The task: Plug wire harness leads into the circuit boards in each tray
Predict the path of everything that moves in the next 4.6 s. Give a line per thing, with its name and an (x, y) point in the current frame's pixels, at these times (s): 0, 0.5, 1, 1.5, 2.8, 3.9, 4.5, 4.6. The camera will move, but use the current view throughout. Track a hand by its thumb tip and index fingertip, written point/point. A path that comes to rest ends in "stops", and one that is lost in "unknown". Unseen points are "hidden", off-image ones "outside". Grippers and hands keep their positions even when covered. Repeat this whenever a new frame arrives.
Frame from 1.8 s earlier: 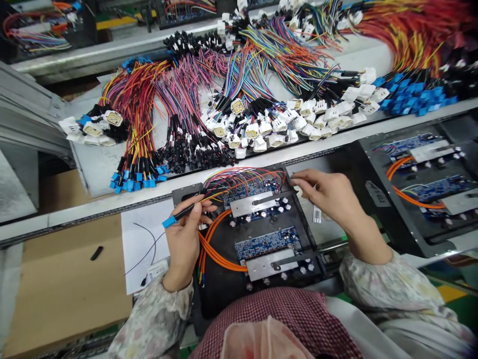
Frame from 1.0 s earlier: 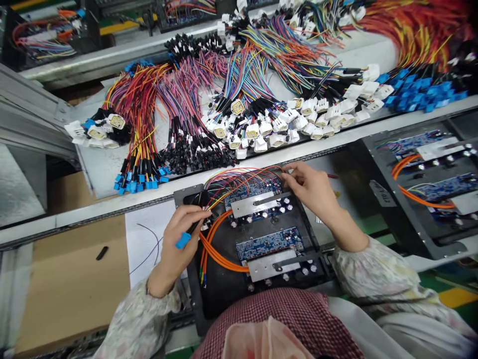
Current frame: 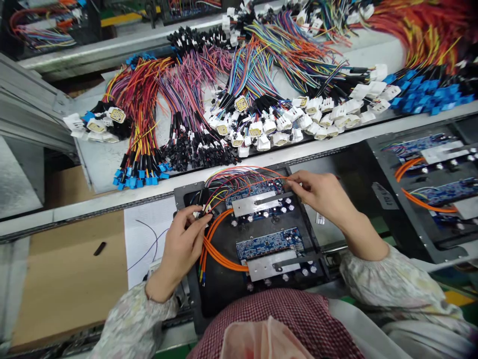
blue-connector wire harness: (214, 199) (214, 199) (211, 199) (189, 202) (193, 204) (190, 205) stops
red-handled wire cutters: (331, 177) (331, 177) (331, 177) (331, 177) (389, 181) (308, 228) (330, 203) (341, 213)
left hand: (202, 224)/(213, 216) (201, 224)/(212, 218) (201, 225)/(206, 217) (228, 238)/(238, 234) (277, 208)/(268, 214) (276, 209)/(264, 217) (277, 209)/(269, 216) (277, 209)/(270, 216)
right hand: (289, 185)/(285, 185) (287, 185)/(285, 187) (290, 171)/(286, 171) (250, 174)/(252, 175) (385, 187)/(378, 195) (307, 243)/(310, 248) (307, 191)/(310, 190) (304, 187)/(303, 184)

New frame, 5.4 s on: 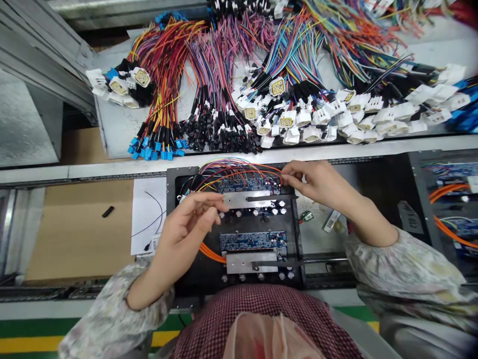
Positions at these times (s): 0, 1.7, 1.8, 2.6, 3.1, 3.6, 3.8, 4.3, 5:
blue-connector wire harness: (211, 182) (198, 192) stops
small white-connector wire harness: hidden (414, 96) (270, 245) (179, 261) (179, 268) (183, 266) (182, 265) (177, 268) (182, 267)
left hand: (216, 209)/(224, 200) (172, 280)/(185, 266) (190, 295)/(198, 265) (179, 280)/(191, 262) (179, 280)/(189, 261) (183, 277)/(191, 258) (182, 280)/(188, 258) (180, 277)/(188, 257) (185, 279)/(195, 265)
right hand: (284, 178)/(282, 181) (422, 123)/(337, 152) (294, 271)/(289, 254) (228, 258)/(230, 250) (225, 259)/(227, 250) (226, 254)/(227, 249) (226, 254)/(226, 250) (224, 276)/(230, 270) (228, 252)/(228, 246)

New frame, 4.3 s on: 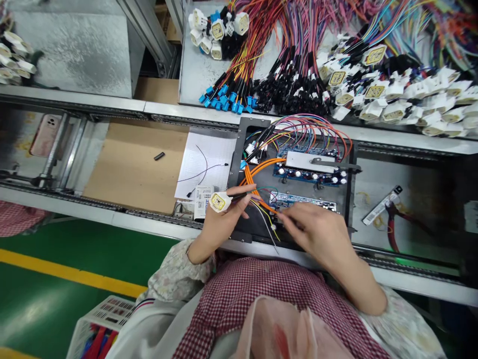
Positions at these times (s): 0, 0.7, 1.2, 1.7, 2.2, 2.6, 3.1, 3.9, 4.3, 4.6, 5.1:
left hand: (253, 196)/(256, 186) (257, 199)/(263, 193) (257, 199)/(264, 188) (257, 200)/(265, 192) (256, 199)/(263, 191) (253, 194)/(259, 191) (255, 194)/(260, 190) (255, 194)/(260, 190) (253, 192)/(259, 188) (255, 193)/(259, 194) (254, 192)/(260, 192)
right hand: (283, 213)/(282, 215) (282, 199)/(278, 198) (282, 198)/(278, 198) (284, 197)/(280, 197) (279, 196)/(279, 197) (286, 211)/(286, 216) (281, 201)/(278, 202) (279, 201)/(275, 203) (280, 211)/(282, 212) (288, 193)/(283, 191) (282, 196)/(276, 195)

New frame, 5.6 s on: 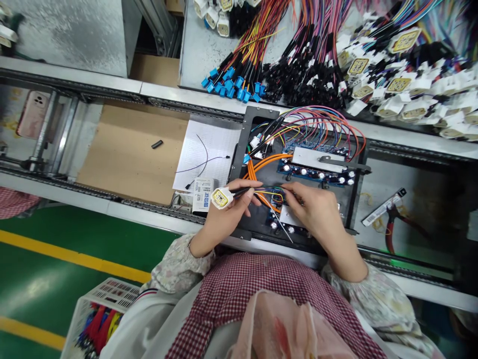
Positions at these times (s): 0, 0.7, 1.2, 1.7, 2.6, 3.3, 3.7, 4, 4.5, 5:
small white-connector wire harness: (241, 191) (237, 192) (258, 190) (260, 182) (256, 179) (273, 185) stops
large white-connector multicolor wire harness: hidden hidden hidden hidden outside (311, 237) (292, 216) (274, 204) (261, 191) (259, 190)
left hand: (257, 189)/(264, 188) (258, 190)/(264, 189) (250, 193)/(260, 185) (245, 194)/(258, 182) (246, 191)/(251, 177) (307, 219)/(320, 220) (315, 225)/(315, 223) (294, 213)/(296, 209) (282, 199)/(284, 193) (281, 196)/(285, 193)
right hand: (285, 191)/(280, 190) (268, 209)/(267, 206) (319, 197)/(318, 202) (306, 195)/(301, 194) outside (355, 265)/(339, 253) (317, 238)/(298, 239) (312, 231)/(303, 237) (316, 200)/(309, 197) (313, 197)/(306, 194)

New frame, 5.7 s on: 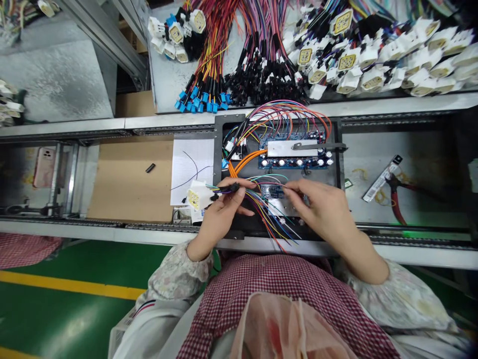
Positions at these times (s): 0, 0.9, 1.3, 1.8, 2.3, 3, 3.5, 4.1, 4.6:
large white-connector multicolor wire harness: (237, 189) (238, 191) (236, 189) (238, 190) (239, 190) (240, 190) (241, 190) (244, 185) (245, 184)
left hand: (248, 188)/(252, 185) (249, 190)/(253, 185) (246, 185)/(249, 184) (248, 187)/(252, 187) (250, 189)/(251, 185) (248, 189)/(252, 185) (249, 189)/(254, 186) (257, 183)/(259, 180) (257, 183)/(258, 181)
right hand: (284, 193)/(280, 195) (274, 187)/(269, 186) (283, 200)/(281, 203) (276, 190)/(273, 190) (276, 192)/(273, 192) (277, 194)/(273, 196) (275, 192)/(272, 194) (301, 188)/(298, 188) (296, 199)/(297, 191)

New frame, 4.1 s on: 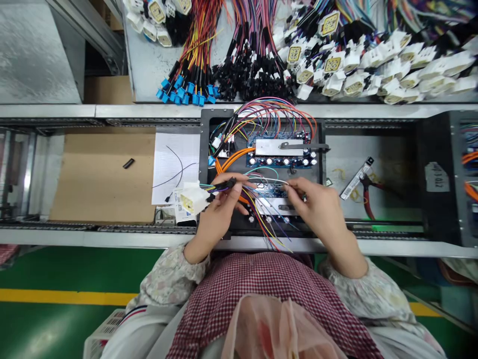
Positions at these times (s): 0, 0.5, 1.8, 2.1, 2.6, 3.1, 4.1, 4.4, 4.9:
right hand: (287, 188)/(284, 187) (282, 198)/(282, 191) (298, 191)/(294, 188) (300, 190)/(295, 187) (296, 192)/(291, 191) (297, 191)/(293, 196) (285, 188)/(279, 188) (284, 190)/(277, 188) (293, 204)/(291, 208)

